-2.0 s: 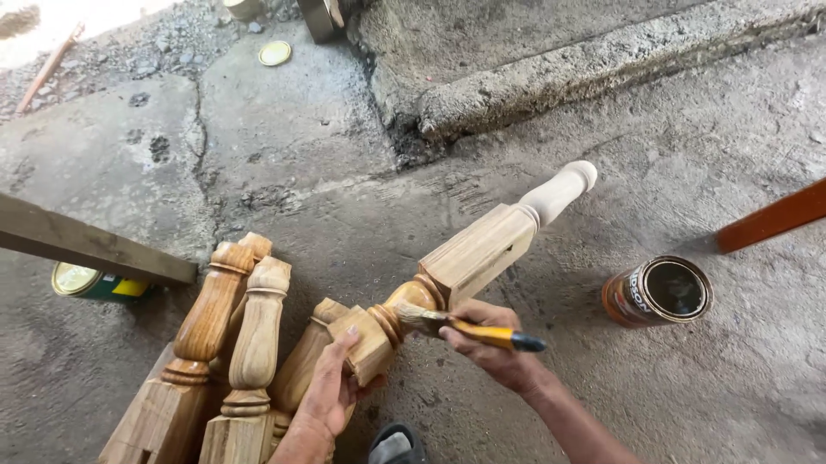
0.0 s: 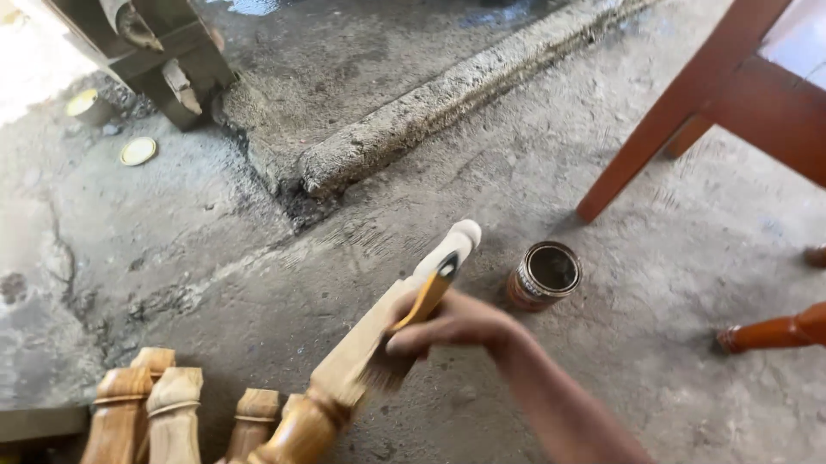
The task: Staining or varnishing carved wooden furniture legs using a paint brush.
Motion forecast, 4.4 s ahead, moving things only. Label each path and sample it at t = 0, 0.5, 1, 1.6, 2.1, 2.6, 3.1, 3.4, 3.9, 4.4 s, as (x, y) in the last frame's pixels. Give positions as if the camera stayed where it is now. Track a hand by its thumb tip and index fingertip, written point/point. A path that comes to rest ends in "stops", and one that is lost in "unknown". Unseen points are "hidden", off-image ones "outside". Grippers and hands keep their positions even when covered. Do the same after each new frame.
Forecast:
carved wooden furniture leg: hidden hidden (320, 372) (340, 380) (348, 385) (344, 383) (348, 393) (349, 401) stops
yellow-handled paint brush: (410, 321) (443, 294) (422, 290) (431, 306) (431, 311) (425, 330) (429, 323) (431, 319) (421, 319) (420, 333)
right hand: (400, 334)/(398, 326) (422, 302)/(426, 299) (405, 305)/(406, 307) (411, 314)/(418, 316) (412, 325)/(417, 330) (413, 324)/(417, 330) (415, 325)/(423, 333) (414, 324)/(422, 328) (410, 336)/(416, 336) (408, 338)/(418, 339)

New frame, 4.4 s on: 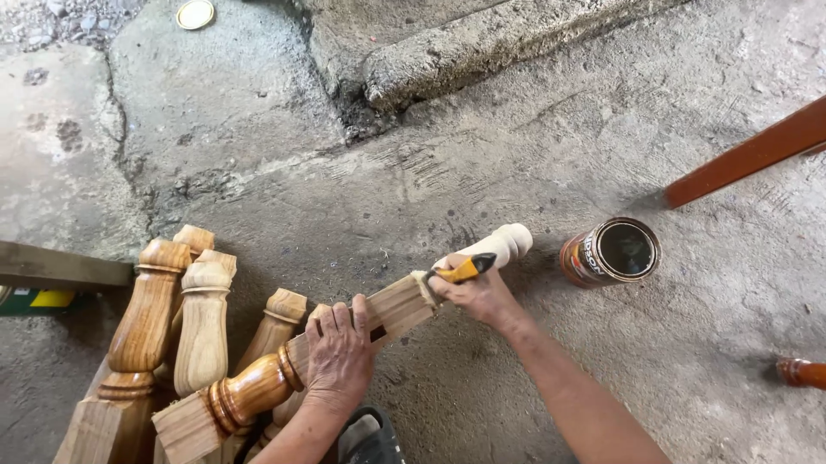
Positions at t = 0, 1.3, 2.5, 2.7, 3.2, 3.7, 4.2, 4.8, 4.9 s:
carved wooden furniture leg: (366, 326) (357, 309) (354, 311) (356, 320) (352, 337) (357, 314) (357, 309) (365, 302) (365, 303)
yellow-handled paint brush: (452, 275) (478, 254) (484, 269) (482, 281) (473, 302) (471, 304) (512, 312) (665, 253) (653, 252)
left hand: (365, 347)/(352, 294) (359, 344)/(342, 280) (357, 348)/(335, 285) (354, 355)/(339, 293) (380, 329)/(351, 313) (380, 343)/(356, 283) (369, 331)/(349, 275) (358, 329)/(344, 274) (359, 328)/(345, 274)
right hand: (438, 277)/(447, 279) (451, 265)/(454, 273) (455, 285)/(462, 294) (456, 288)/(462, 290) (456, 289)/(464, 300) (453, 295)/(456, 303) (497, 298)/(510, 311) (652, 248)/(678, 248) (646, 250)/(669, 247)

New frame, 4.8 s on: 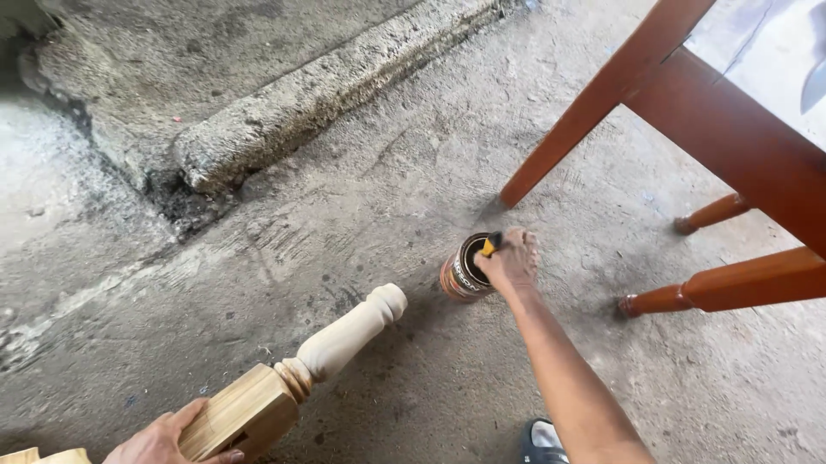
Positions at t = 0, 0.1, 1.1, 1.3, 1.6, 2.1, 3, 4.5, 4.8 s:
carved wooden furniture leg: (232, 420) (232, 421) (231, 426) (220, 430) (215, 437) (228, 434) (231, 449) (243, 463) outside
yellow-handled paint brush: (487, 253) (479, 254) (521, 238) (521, 238) (466, 262) (370, 366) (355, 347) (362, 355) (369, 355)
left hand: (231, 458)/(195, 399) (231, 457)/(196, 399) (241, 457)/(205, 402) (234, 461)/(196, 406) (240, 457)/(196, 404) (252, 455)/(209, 401) outside/(225, 406) (286, 457)/(224, 431) outside/(230, 437)
right hand: (477, 253)/(494, 245) (474, 255)/(489, 246) (506, 238)/(516, 242) (506, 238)/(529, 244) (446, 264)/(446, 263) (349, 370)/(347, 372) (340, 356)/(342, 354) (340, 366)/(350, 365) (349, 366)/(358, 367)

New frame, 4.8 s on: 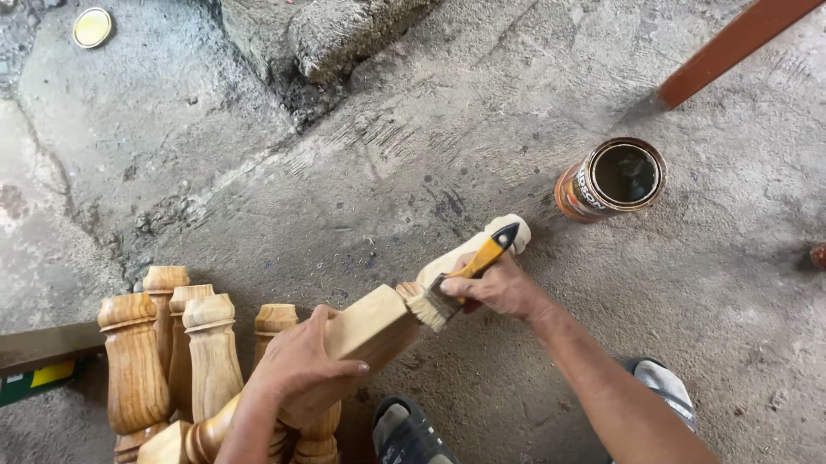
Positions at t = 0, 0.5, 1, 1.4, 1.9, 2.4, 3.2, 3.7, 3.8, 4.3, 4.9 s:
carved wooden furniture leg: (346, 345) (336, 338) (332, 329) (325, 312) (324, 314) (329, 318) (333, 323) (332, 319) (329, 318) (323, 307) (329, 297)
yellow-handled paint brush: (466, 273) (468, 241) (433, 274) (444, 282) (481, 245) (494, 232) (519, 205) (526, 169) (546, 184) (556, 210) (531, 226)
left hand: (367, 370)/(331, 318) (352, 367)/(330, 310) (349, 347)/(321, 290) (345, 335)/(316, 282) (346, 338)/(316, 280) (352, 342)/(320, 280) (353, 340)/(327, 285) (353, 334)/(325, 282) (351, 334)/(321, 280) (347, 330)/(315, 268) (348, 316)/(320, 264)
right hand: (444, 280)/(452, 282) (441, 260)/(444, 256) (422, 274)/(429, 270) (428, 274)/(439, 273) (465, 243)/(470, 251) (471, 235)/(476, 237) (503, 192)/(507, 196) (515, 182)/(525, 183) (526, 190)/(538, 192) (530, 210)/(543, 211) (509, 217)/(519, 225)

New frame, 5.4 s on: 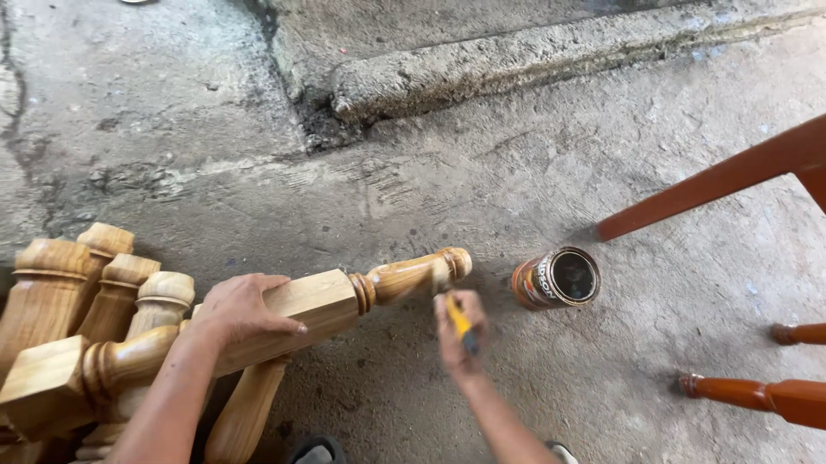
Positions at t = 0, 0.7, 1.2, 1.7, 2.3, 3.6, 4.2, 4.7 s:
carved wooden furniture leg: (284, 318) (280, 316) (297, 346) (293, 362) (279, 363) (254, 362) stops
yellow-handled paint brush: (453, 309) (412, 320) (414, 297) (432, 293) (414, 307) (400, 308) (449, 310) (468, 287)
left hand: (300, 330)/(282, 277) (295, 330)/(281, 283) (308, 371)/(301, 317) (332, 387)/(298, 316) (304, 390)/(285, 325) (267, 377)/(272, 323) (291, 371)/(272, 321) (290, 370)/(269, 317)
right hand: (440, 297)/(447, 302) (392, 305)/(399, 313) (412, 290)/(420, 290) (412, 297)/(421, 299) (396, 308)/(406, 311) (385, 310)/(396, 314) (428, 306)/(427, 313) (448, 290)/(457, 294)

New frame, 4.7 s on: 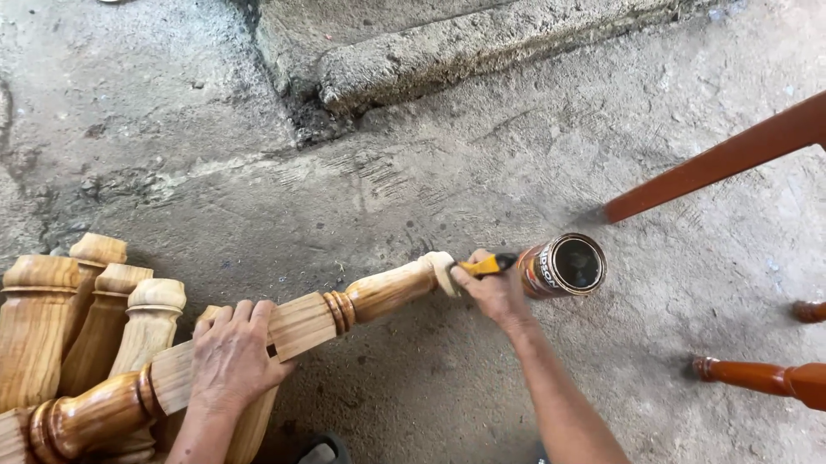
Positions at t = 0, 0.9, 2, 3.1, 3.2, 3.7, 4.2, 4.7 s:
carved wooden furniture leg: (256, 347) (252, 346) (249, 332) (257, 329) (256, 330) (253, 334) (257, 336) (261, 363)
yellow-handled paint brush: (471, 269) (484, 276) (383, 323) (489, 300) (480, 297) (492, 268) (455, 252) (438, 298)
left hand: (293, 360)/(269, 307) (290, 359)/(266, 305) (288, 353)/(261, 300) (293, 347)/(264, 309) (292, 347)/(263, 309) (291, 349)/(263, 310) (294, 353)/(265, 312) (293, 377)/(273, 330)
right hand: (450, 274)/(460, 278) (464, 275)/(475, 279) (383, 304)/(388, 317) (464, 288)/(473, 297) (466, 286)/(471, 295) (475, 255)/(473, 260) (443, 253)/(458, 255) (423, 296)/(429, 298)

